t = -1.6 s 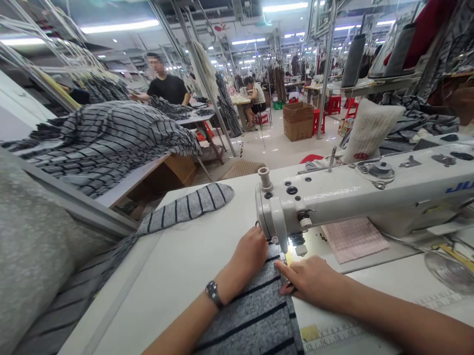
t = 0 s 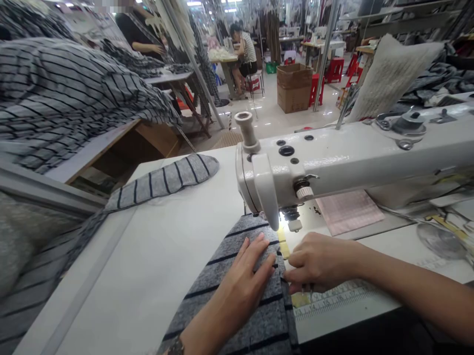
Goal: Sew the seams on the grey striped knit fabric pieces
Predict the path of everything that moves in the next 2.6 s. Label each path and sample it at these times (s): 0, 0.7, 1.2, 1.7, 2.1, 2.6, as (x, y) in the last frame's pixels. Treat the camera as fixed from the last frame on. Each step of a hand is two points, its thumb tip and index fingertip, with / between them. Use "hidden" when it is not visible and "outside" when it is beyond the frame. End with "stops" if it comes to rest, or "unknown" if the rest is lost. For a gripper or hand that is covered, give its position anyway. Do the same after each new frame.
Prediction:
grey striped knit fabric piece: (218, 281) (240, 276) (244, 269) (230, 267) (195, 231) (161, 243)
left hand: (265, 267)/(274, 258) (263, 237)/(271, 229) (263, 229)/(269, 224) (220, 239)/(238, 230) (186, 267)/(203, 247) (241, 223)/(250, 212)
right hand: (289, 285)/(297, 276) (282, 247)/(273, 242) (291, 217)/(293, 222) (295, 228)/(294, 227) (298, 225)/(300, 228) (295, 228)/(295, 229)

